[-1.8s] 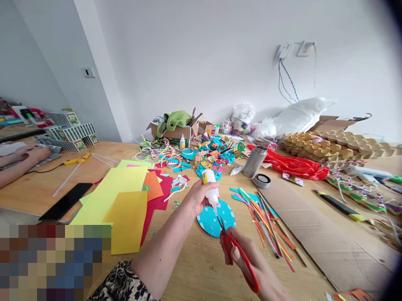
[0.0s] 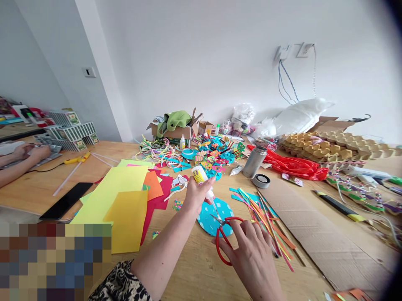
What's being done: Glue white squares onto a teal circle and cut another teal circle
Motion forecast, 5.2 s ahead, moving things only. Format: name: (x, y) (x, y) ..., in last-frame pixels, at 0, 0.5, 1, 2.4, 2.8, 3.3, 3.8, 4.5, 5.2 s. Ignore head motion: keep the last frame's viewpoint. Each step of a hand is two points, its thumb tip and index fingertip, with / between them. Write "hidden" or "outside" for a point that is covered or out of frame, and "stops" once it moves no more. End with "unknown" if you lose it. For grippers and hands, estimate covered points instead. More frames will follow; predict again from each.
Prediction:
red-handled scissors: (224, 225) (231, 232) (236, 227) (235, 231) (233, 232) (226, 238) (223, 241) (221, 241) (229, 238)
left hand: (217, 176)/(205, 179) (216, 175)/(210, 178) (213, 180)/(211, 180) (205, 174)/(205, 177) (207, 177)/(205, 179) (208, 177)/(204, 179) (208, 176)/(204, 180) (208, 178)/(203, 180) (203, 175)/(198, 180)
right hand: (219, 236)/(227, 228) (230, 237)/(227, 242) (253, 223)/(232, 242) (253, 224)/(232, 246) (254, 226)/(228, 248) (223, 246)/(222, 255) (213, 250)/(223, 254) (213, 252)/(224, 254) (221, 246)/(226, 252)

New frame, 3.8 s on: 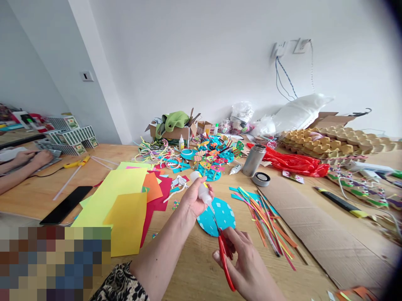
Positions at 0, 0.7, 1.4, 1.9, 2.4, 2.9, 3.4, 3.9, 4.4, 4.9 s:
red-handled scissors: (222, 241) (220, 242) (228, 238) (238, 233) (247, 233) (267, 243) (266, 244) (263, 243) (261, 243) (262, 246)
left hand: (206, 176)/(202, 180) (206, 178)/(202, 180) (201, 175)/(197, 180) (197, 173)/(195, 179) (194, 177)/(196, 181) (200, 182)/(201, 187) (209, 186)/(206, 192) (208, 188)/(199, 188) stops
right hand: (213, 250)/(222, 254) (212, 253)/(223, 255) (220, 246)/(226, 252) (234, 236)/(233, 245) (253, 238)/(246, 257) (273, 254)/(258, 245) (271, 253)/(257, 245) (270, 254)/(256, 250) (268, 254)/(255, 257) (269, 252)/(254, 254)

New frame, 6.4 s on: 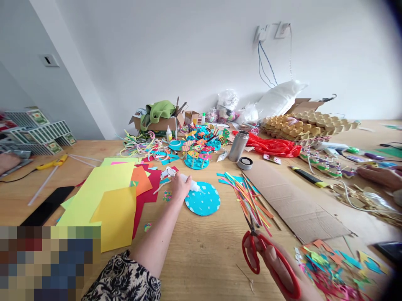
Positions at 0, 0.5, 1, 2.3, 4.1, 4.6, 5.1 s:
red-handled scissors: (257, 239) (298, 293) outside outside outside outside (362, 300)
pink paper scrap: hidden hidden (331, 288) (330, 282) hidden (329, 277) (329, 278)
left hand: (191, 176)/(180, 172) (198, 173)/(188, 163) (315, 274)/(313, 274) (330, 282)/(335, 275) unknown
right hand: (264, 246)/(253, 238) outside/(291, 287) outside outside (376, 300)/outside (380, 299)/outside (382, 296)/outside

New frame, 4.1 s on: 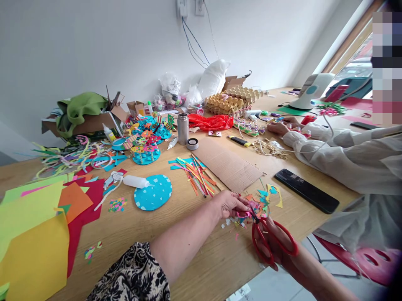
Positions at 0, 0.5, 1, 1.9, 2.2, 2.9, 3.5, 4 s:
pink paper scrap: hidden (248, 213) (249, 214) (250, 215) (250, 217) (249, 213) (246, 221) (245, 225)
right hand: (267, 217)/(265, 248) (268, 214)/(259, 240) (270, 211)/(259, 236) (281, 209)/(264, 237) (279, 211)/(261, 235) (275, 212)/(262, 234) (271, 214)/(261, 239) (272, 221)/(266, 249)

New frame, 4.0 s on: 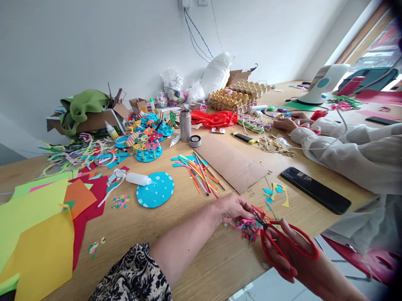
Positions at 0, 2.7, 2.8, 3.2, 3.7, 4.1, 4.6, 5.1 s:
white glue bottle: (138, 179) (138, 179) (138, 179) (138, 179) (143, 177) (147, 175) (161, 163) (170, 160)
red-handled scissors: (269, 228) hidden hidden (196, 231) stops
left hand: (262, 222)/(257, 216) (178, 198)/(180, 197) (163, 197)/(166, 198) (145, 213)/(150, 212) (157, 215)/(156, 204) stops

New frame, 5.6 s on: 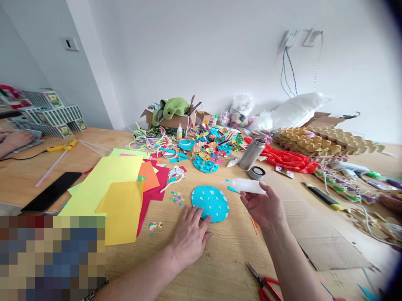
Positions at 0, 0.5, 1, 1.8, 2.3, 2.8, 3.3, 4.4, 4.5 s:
white glue bottle: (246, 186) (239, 197) (223, 191) (212, 192) (224, 191) (231, 195) (211, 184) (210, 188) (210, 185)
right hand: (256, 184)/(253, 183) (243, 196)/(245, 194) (225, 188)/(228, 187) (212, 188)/(217, 189) (225, 188)/(227, 188) (231, 190)/(234, 191) (211, 180)/(217, 182) stops

